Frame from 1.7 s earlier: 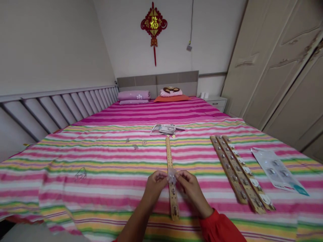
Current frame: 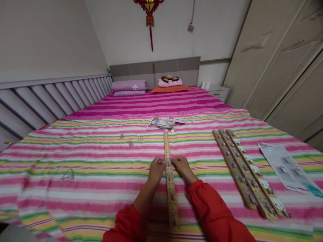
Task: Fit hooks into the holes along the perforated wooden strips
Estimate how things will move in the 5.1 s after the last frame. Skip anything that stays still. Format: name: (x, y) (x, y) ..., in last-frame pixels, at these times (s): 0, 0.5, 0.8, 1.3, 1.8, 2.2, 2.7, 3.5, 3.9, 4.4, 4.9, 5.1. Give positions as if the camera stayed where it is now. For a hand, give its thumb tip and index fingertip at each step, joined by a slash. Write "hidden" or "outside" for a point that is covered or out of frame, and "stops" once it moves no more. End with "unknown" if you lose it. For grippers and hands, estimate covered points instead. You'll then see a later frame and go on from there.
clear adhesive hook: (130, 143) (130, 143) (130, 143) (129, 144) (137, 148) (156, 163) (164, 174) (171, 177) (169, 156) (167, 150) stops
left hand: (166, 162)/(165, 161) (167, 163)/(168, 158) (156, 158)/(156, 155) (128, 143)/(127, 145) (136, 149)/(137, 149) (156, 166)/(151, 170) (160, 179)/(163, 170) (164, 177)/(168, 172) (168, 155)/(165, 155) (165, 150)/(163, 151) stops

